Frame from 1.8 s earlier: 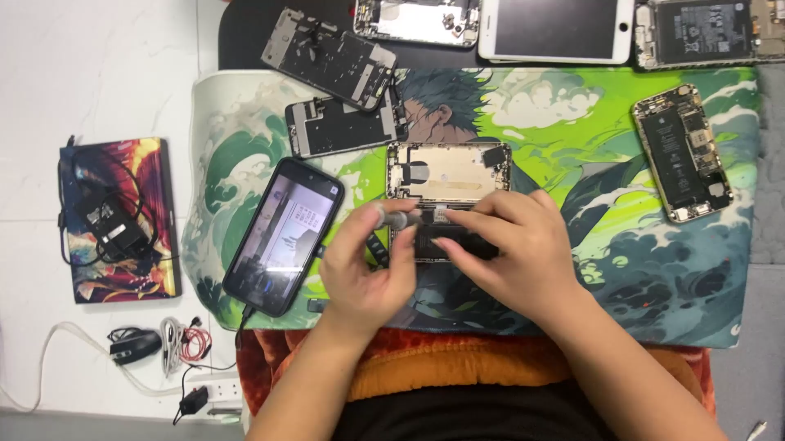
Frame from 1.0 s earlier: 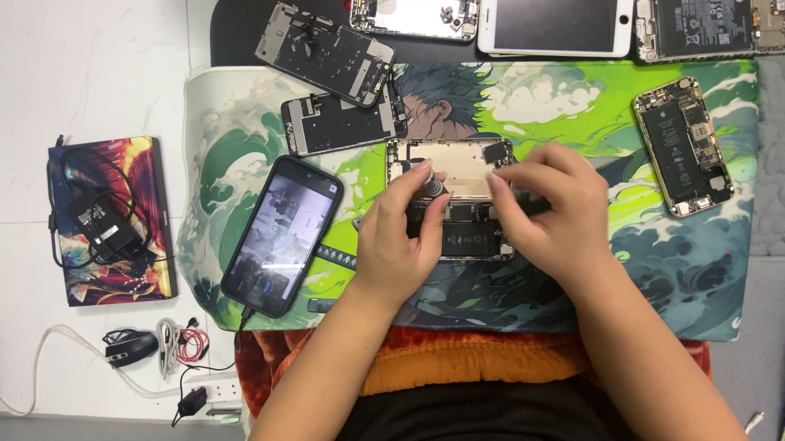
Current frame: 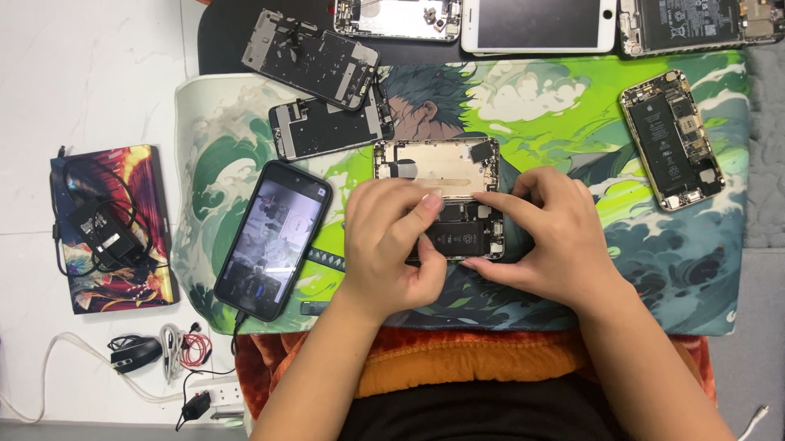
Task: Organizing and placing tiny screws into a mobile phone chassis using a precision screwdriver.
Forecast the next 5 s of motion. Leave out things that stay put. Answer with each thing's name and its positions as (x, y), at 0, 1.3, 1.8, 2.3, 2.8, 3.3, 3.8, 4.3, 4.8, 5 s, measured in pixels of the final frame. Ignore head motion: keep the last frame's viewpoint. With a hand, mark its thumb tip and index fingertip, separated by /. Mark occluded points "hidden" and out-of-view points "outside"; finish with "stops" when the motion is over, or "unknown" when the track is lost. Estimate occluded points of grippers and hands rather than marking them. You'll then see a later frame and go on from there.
silver precision screwdriver: (430, 203) (396, 195) (388, 191) (421, 188) (452, 188) (472, 198) (475, 200) (439, 193) (392, 186) (389, 186)
left hand: (417, 236)/(437, 200) (410, 202)/(366, 174) (404, 200)/(366, 173) (434, 195)/(410, 163) (460, 198)/(450, 171) (451, 227)/(481, 196) (451, 242)/(486, 199) (449, 203)/(429, 181) (399, 193)/(351, 173) (401, 192)/(354, 174)
right hand: (466, 260)/(477, 193) (442, 209)/(443, 209) (450, 180)/(451, 180) (478, 239)/(484, 186) (468, 259)/(481, 195) (470, 253)/(486, 194) (469, 254)/(492, 197) (470, 225)/(482, 189) (463, 184)/(463, 184) (451, 182)/(451, 179)

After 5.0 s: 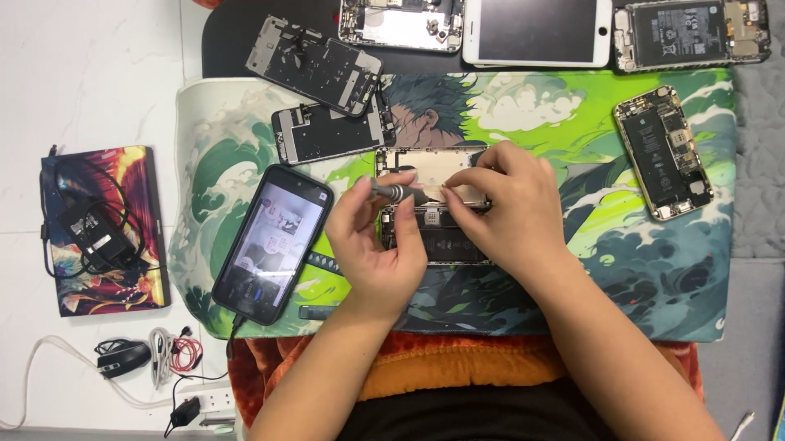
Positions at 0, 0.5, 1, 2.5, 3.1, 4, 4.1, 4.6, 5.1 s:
silver precision screwdriver: (395, 192) (455, 213) (479, 211) (510, 237) (483, 224) (493, 218) (492, 219) (502, 229) (501, 228)
left hand: (406, 198)/(363, 180) (473, 218)/(461, 196) (496, 230)/(497, 204) (485, 258)/(537, 239) (496, 235)/(491, 206) (503, 236)/(513, 213) (503, 236)/(516, 215) (502, 241)/(526, 228) (499, 245)/(526, 230)
right hand: (453, 189)/(454, 187) (485, 257)/(495, 195) (483, 264)/(496, 202) (488, 259)/(500, 200) (491, 237)/(494, 227) (494, 255)/(500, 211) stops

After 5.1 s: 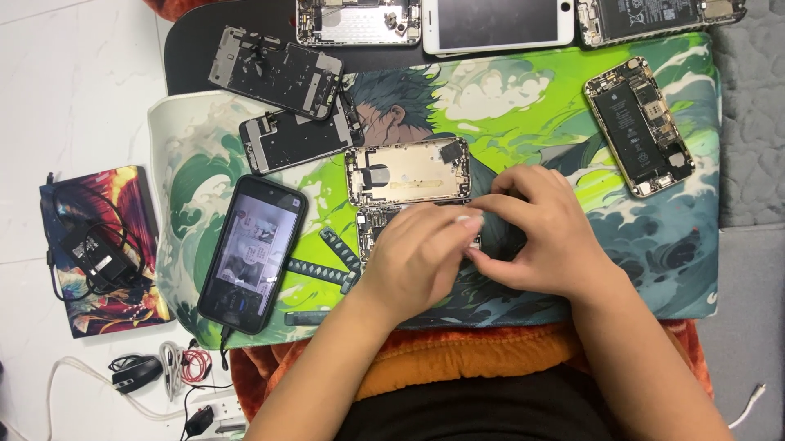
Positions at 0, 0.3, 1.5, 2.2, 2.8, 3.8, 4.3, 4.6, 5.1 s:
silver precision screwdriver: (464, 222) (450, 221) (439, 214) (348, 218) (352, 217) (456, 231) (466, 233) (463, 218) (434, 224)
left hand: (465, 238)/(485, 222) (462, 231)/(456, 206) (451, 229)/(458, 209) (364, 225)/(309, 220) (368, 220)/(317, 215) (459, 247)/(482, 228) (438, 264)/(477, 235) (467, 237)/(485, 218) (446, 231)/(431, 213)
right hand: (467, 249)/(471, 205) (467, 241)/(470, 214) (484, 220)/(482, 219) (432, 177)/(427, 174) (445, 169)/(438, 163) (461, 254)/(468, 196) (460, 252)/(465, 196) (458, 257)/(465, 197) (466, 226)/(461, 224)

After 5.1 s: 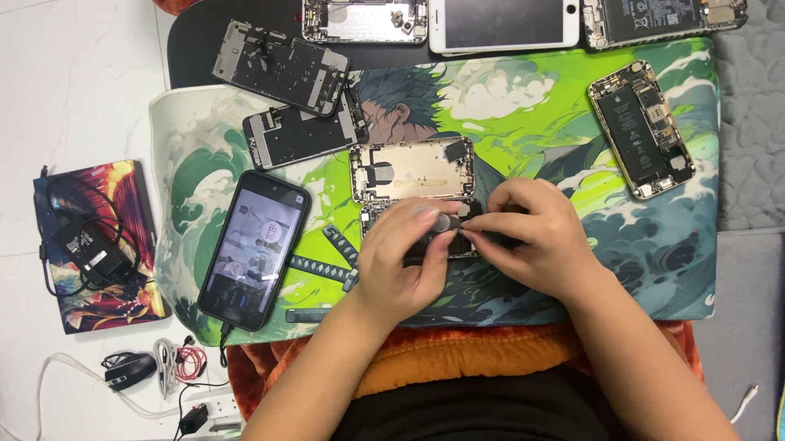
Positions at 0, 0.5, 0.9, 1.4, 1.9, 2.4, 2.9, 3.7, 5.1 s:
silver precision screwdriver: (442, 222) (360, 212) (357, 211) (460, 240) (470, 240) (473, 255) (478, 262) (453, 241) (474, 260)
left hand: (453, 229)/(440, 211) (369, 219)/(321, 214) (367, 217)/(319, 213) (467, 253)/(471, 227) (474, 257)/(482, 237) (470, 277)/(498, 260) (446, 284)/(495, 272) (466, 249)/(461, 225) (450, 276)/(485, 274)
right hand: (470, 226)/(466, 223) (438, 189)/(435, 185) (445, 180)/(440, 175) (460, 263)/(465, 193) (459, 257)/(465, 192) (457, 257)/(466, 193) (455, 255)/(466, 192) (475, 262)/(475, 244) (484, 255)/(474, 236)

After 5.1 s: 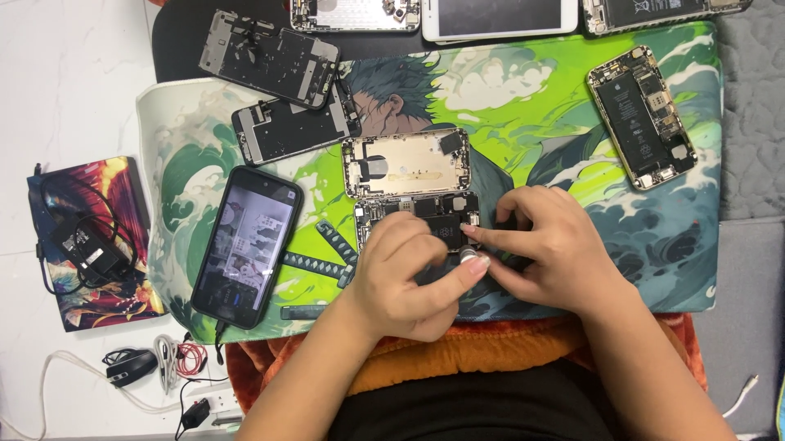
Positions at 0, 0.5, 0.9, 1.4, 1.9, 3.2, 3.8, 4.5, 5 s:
silver precision screwdriver: (470, 257) (470, 245) (467, 239) (469, 256) (478, 252) (330, 215) (334, 207) (455, 210) (466, 206)
left hand: (446, 273)/(481, 271) (463, 252)/(491, 249) (472, 251)/(489, 237) (463, 264)/(494, 261) (451, 267)/(491, 258) (355, 223)/(279, 216) (355, 214)/(284, 198) (469, 219)/(458, 191) (476, 218)/(474, 190)
right hand: (481, 251)/(471, 231) (481, 249)/(474, 233) (482, 252)/(476, 231) (491, 244)/(489, 235) (487, 244)/(486, 236) (453, 195)/(448, 196) (431, 173)/(426, 170) (468, 245)/(477, 190) (470, 247)/(481, 190)

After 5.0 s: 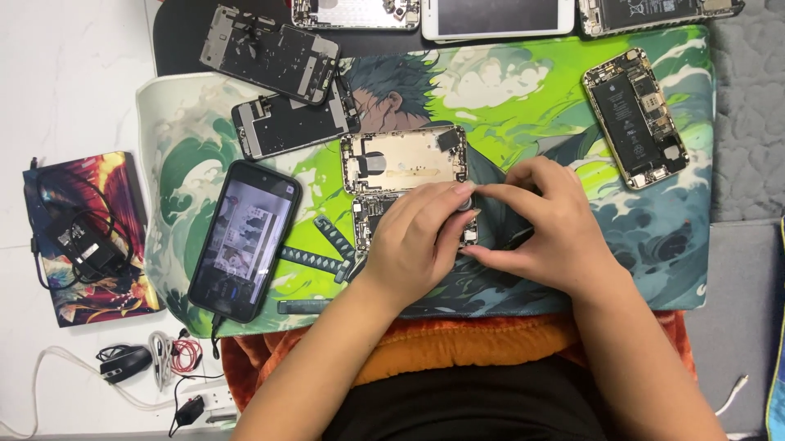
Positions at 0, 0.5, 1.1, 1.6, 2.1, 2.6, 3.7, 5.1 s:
silver precision screwdriver: (464, 200) (467, 195) (478, 219) (475, 209) (447, 204) (462, 200) (454, 208) (415, 210)
left hand: (473, 212)/(472, 184) (472, 215)/(481, 191) (458, 241)/(498, 221) (474, 226)/(498, 205) (461, 213)/(444, 188) (472, 213)/(468, 183) (468, 216)/(456, 190) (436, 217)/(410, 194)
right hand: (467, 242)/(478, 186) (469, 242)/(482, 188) (468, 244)/(482, 191) (467, 240)/(481, 188) (470, 220)/(473, 197) (473, 243)/(480, 186) (479, 215)/(476, 210) (474, 197)/(473, 177)

